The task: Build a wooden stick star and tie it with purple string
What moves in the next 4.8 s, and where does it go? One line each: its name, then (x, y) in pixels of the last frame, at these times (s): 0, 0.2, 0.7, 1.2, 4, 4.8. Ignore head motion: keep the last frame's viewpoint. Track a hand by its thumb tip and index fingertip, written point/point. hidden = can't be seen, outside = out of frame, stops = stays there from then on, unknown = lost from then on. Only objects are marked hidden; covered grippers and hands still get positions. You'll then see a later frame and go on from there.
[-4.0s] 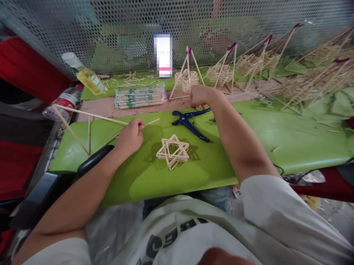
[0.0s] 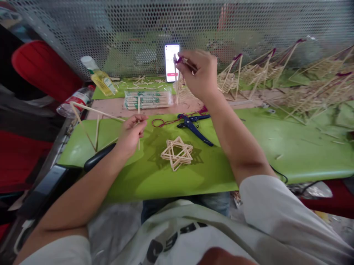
single wooden stick: (139, 124) (137, 116) (124, 115) (123, 113) (151, 120) (146, 123)
stick pyramid with hanging star: (185, 85) (189, 68) (173, 78) (168, 81) (194, 90) (194, 90)
left hand: (148, 123)/(146, 120) (150, 123)/(146, 117) (155, 138)/(141, 124) (144, 127)/(140, 127) (161, 125)/(157, 113) (145, 124)/(148, 119)
right hand: (177, 65)/(173, 60) (169, 82)/(167, 80) (137, 112)/(153, 121) (136, 111)/(150, 120) (159, 114)/(158, 115) (160, 107)/(167, 111)

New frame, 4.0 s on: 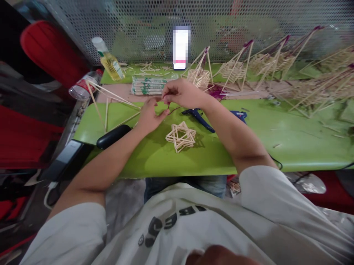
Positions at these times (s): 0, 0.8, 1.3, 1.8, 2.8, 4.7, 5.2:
single wooden stick: (157, 105) (152, 109) (154, 100) (194, 98) hidden hidden (171, 125)
purple string: (169, 106) (175, 100) (201, 111) (209, 105) hidden hidden (197, 141)
left hand: (167, 111)/(163, 99) (151, 109)/(153, 106) (148, 105)/(153, 101) (218, 103)/(208, 99) unknown
right hand: (166, 98)/(165, 99) (169, 88)/(175, 93) (202, 97)/(205, 101) (209, 99)/(208, 95) unknown

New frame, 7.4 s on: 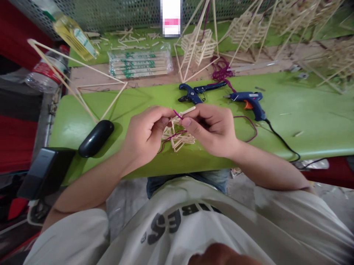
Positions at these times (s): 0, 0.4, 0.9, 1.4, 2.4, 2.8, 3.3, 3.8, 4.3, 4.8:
single wooden stick: (173, 119) (174, 123) (170, 128) (168, 132) (169, 130) (166, 130) (166, 128) (168, 129) (165, 128) (163, 126)
purple string: (178, 116) (180, 118) (176, 127) (176, 130) (177, 135) (178, 128) (178, 129) (174, 137) (178, 127) (176, 122)
left hand: (169, 116)/(177, 119) (178, 127)/(181, 122) (186, 124)/(177, 126) (185, 126)/(176, 128) (191, 138)/(182, 129) (186, 131)/(176, 127) (187, 135)/(178, 127) (185, 130)/(179, 126) (183, 124)/(180, 120) (182, 127)/(175, 125)
right hand: (178, 122)/(184, 130) (184, 115)/(193, 130) (176, 132)/(182, 135) (184, 127)/(175, 128) (184, 130)/(184, 133) (183, 130)/(183, 129) (183, 129)/(183, 128) (182, 133)/(176, 131) (187, 127)/(184, 131) (187, 122)/(185, 124)

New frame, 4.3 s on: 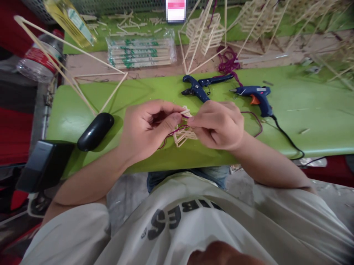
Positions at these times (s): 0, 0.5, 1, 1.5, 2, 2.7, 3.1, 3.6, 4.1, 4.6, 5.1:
purple string: (183, 120) (181, 116) (180, 116) (183, 112) (183, 113) (178, 111) (177, 112) (179, 114) (180, 118) (176, 115) (176, 117)
left hand: (189, 117)/(185, 113) (188, 120)/(180, 118) (185, 121)/(178, 119) (186, 125)/(192, 113) (187, 132)/(191, 112) (190, 125)/(183, 115) (187, 121)/(182, 112) (188, 123)/(184, 114) (196, 131)/(187, 115) (192, 127)/(182, 125) (180, 122)/(179, 123)
right hand: (192, 121)/(189, 125) (192, 116)/(190, 118) (186, 120)/(187, 120) (189, 121)/(187, 125) (186, 127)/(180, 126) (189, 128)/(181, 122) (185, 121)/(182, 120) (186, 119)/(182, 117) (187, 122)/(190, 123) (185, 123)/(184, 127) (183, 123)/(183, 123)

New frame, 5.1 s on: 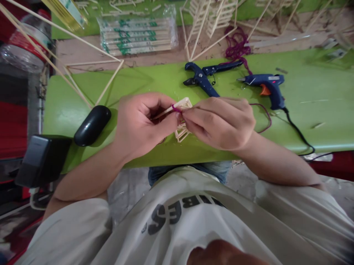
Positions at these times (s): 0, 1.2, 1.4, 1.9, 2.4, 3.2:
single wooden stick: (167, 111) (167, 112) (168, 115) (170, 115) (173, 117) (171, 117)
purple string: (177, 110) (179, 112) (180, 115) stops
left hand: (182, 115)/(180, 116) (187, 113)/(180, 116) (188, 115)/(181, 117) (196, 118)/(183, 117) (199, 125)/(184, 121) (189, 118)/(182, 121)
right hand: (185, 116)/(185, 117) (184, 122)/(186, 114) (191, 118)/(187, 112) (195, 116)/(181, 118) (194, 115)/(189, 115) (192, 116)/(179, 113)

